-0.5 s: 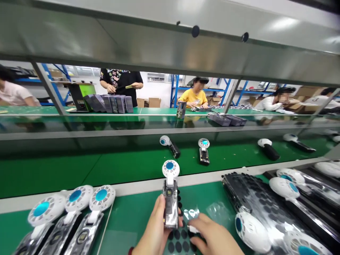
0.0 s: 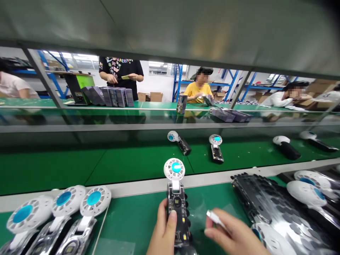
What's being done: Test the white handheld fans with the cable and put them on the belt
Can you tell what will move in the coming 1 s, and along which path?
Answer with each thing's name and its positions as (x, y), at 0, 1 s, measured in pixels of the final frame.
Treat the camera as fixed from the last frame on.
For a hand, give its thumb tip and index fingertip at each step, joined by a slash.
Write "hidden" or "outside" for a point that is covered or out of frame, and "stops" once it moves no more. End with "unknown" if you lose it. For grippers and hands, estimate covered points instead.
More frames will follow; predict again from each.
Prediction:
white USB cable: (215, 218) (188, 207)
left hand: (173, 207)/(170, 200) (188, 229)/(173, 202)
right hand: (205, 230)/(206, 236) (192, 208)/(183, 211)

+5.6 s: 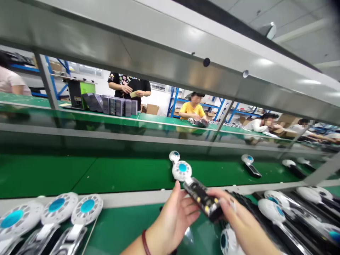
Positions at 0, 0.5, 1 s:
white handheld fan: (195, 190) (160, 243) (166, 243)
white USB cable: (232, 205) (218, 234) outside
left hand: (177, 184)/(192, 193) (160, 217)/(174, 243) (163, 222)/(168, 226)

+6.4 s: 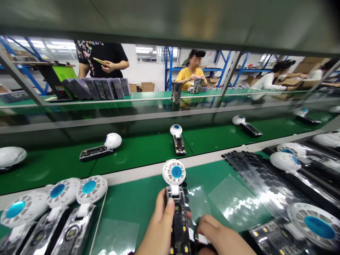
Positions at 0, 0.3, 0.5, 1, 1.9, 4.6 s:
white USB cable: hidden (213, 228) (195, 210) (191, 210) (192, 228) (192, 217)

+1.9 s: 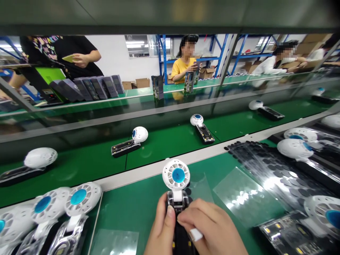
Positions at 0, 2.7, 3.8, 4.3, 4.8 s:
white handheld fan: (178, 204) hidden (169, 127) stops
white handheld fan: (130, 142) (130, 142) (187, 126) (186, 192) (183, 204)
white USB cable: (196, 234) (195, 223) hidden hidden (199, 226)
right hand: (189, 218)/(179, 224) (193, 221)/(197, 235) unknown

